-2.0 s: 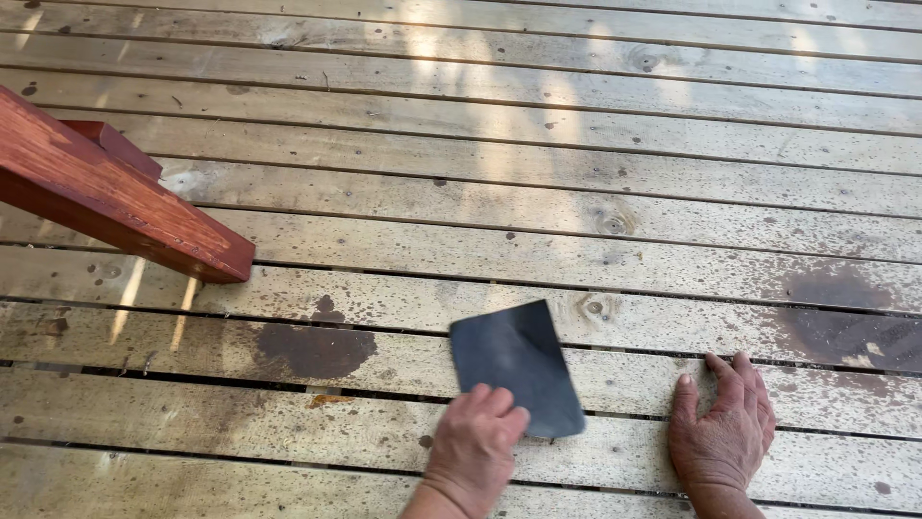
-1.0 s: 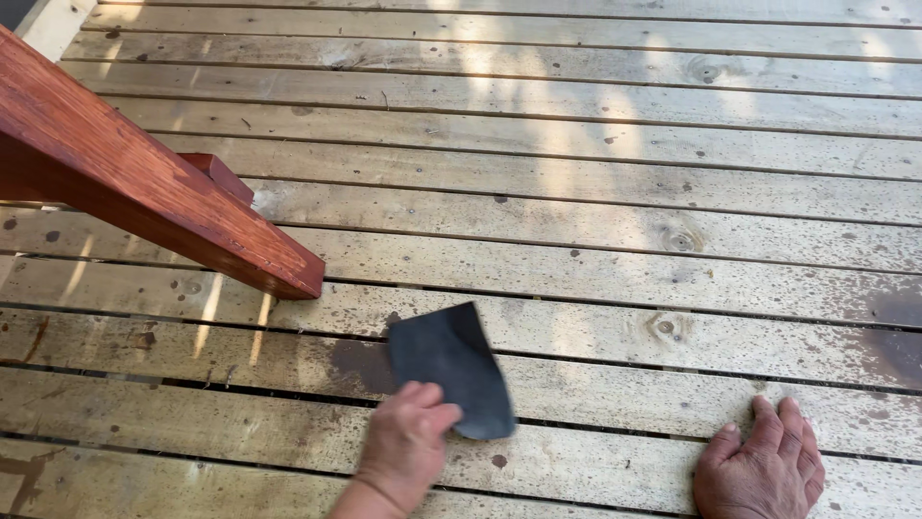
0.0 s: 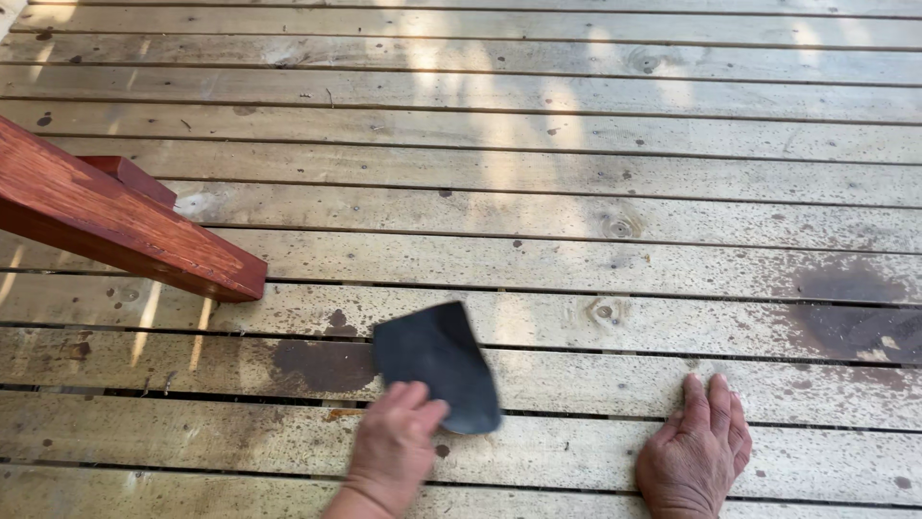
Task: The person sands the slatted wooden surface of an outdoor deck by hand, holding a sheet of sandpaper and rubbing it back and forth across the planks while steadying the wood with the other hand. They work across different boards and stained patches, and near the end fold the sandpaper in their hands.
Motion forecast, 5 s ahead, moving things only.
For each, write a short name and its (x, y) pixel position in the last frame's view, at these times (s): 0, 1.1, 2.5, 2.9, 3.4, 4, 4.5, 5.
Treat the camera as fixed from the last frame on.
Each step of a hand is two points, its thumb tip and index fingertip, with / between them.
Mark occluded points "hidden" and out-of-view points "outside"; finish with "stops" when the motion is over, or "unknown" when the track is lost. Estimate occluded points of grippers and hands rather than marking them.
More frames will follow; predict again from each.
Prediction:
dark gray sandpaper sheet: (436, 368) (675, 368) (599, 367) (657, 367) (393, 362) (472, 400) (591, 413) (424, 403)
left hand: (418, 416)/(439, 410) (674, 420)/(679, 428) (593, 427)/(606, 416) (652, 415)/(672, 413) (424, 404)/(423, 393) (494, 463)/(502, 441) (596, 488)/(612, 475) (456, 457)/(462, 427)
right hand: (677, 409)/(690, 378) (814, 455)/(830, 414) (780, 458)/(800, 416) (783, 456)/(804, 415) (797, 457)/(813, 416) (816, 455)/(831, 413) (833, 443)/(845, 409) (807, 436)/(829, 405)

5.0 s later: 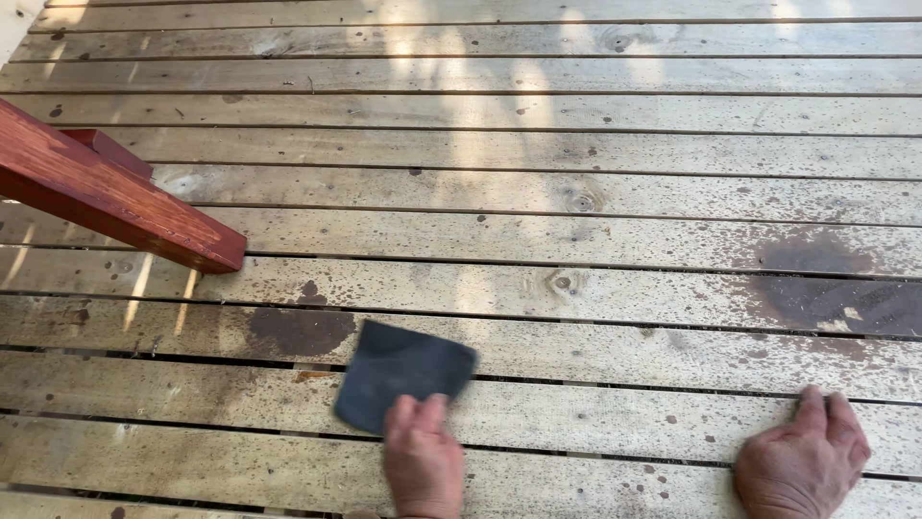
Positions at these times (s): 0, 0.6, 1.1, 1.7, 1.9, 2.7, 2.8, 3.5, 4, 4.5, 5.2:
dark gray sandpaper sheet: (403, 381) (403, 402) (330, 400) (407, 414) (518, 423) (615, 415) (718, 419) (520, 357) (702, 351) (871, 368) (859, 372)
left hand: (433, 432)/(440, 404) (378, 469)/(400, 459) (311, 460)/(345, 444) (411, 480)/(418, 464) (517, 492)/(507, 486) (625, 479)/(618, 480) (727, 487)/(728, 486) (529, 417)/(547, 403) (696, 412)/(715, 414) (883, 441)/(891, 441) (872, 445)/(883, 442)
right hand: (787, 418)/(813, 387) (714, 419)/(733, 379) (717, 424)/(736, 383) (712, 434)/(716, 389) (712, 438)/(710, 393) (813, 459)/(815, 418) (902, 472)/(913, 436) outside outside outside outside

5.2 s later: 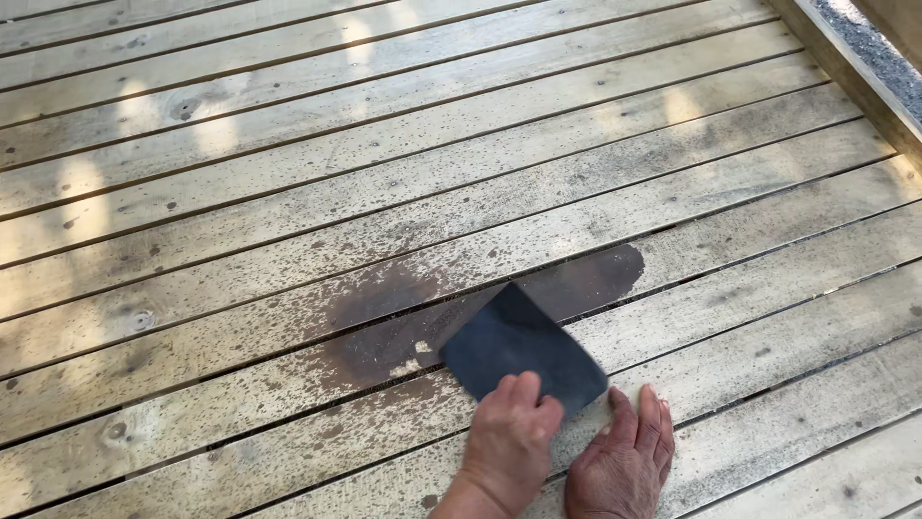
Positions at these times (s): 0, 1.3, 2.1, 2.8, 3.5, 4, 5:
dark gray sandpaper sheet: (521, 358) (499, 389) (446, 387) (492, 357) (448, 436) outside outside
left hand: (541, 425)/(545, 420) (529, 436)/(521, 431) (475, 431)/(489, 407) (539, 410)/(515, 352) (502, 409)/(461, 379) (323, 509)/(257, 494) outside
right hand: (608, 428)/(622, 390) (694, 412)/(712, 367) (723, 357)/(732, 319) (731, 357)/(742, 320) (748, 313)/(768, 281) unknown

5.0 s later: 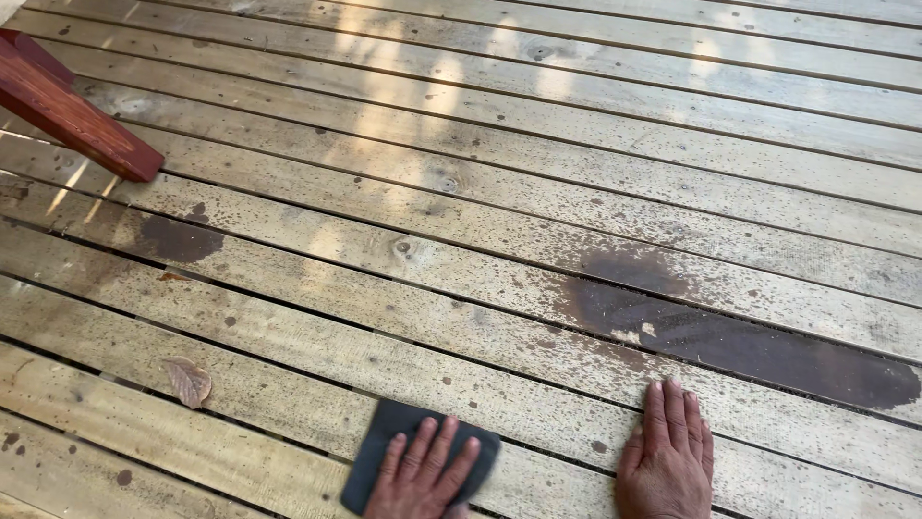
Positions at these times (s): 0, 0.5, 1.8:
dark gray sandpaper sheet: (418, 464) (394, 461) (432, 424)
left hand: (470, 489)/(475, 440) (440, 511)/(448, 498) (457, 468)/(461, 452)
right hand: (639, 425)/(658, 382) (654, 429)/(669, 386) (623, 415)/(636, 371)

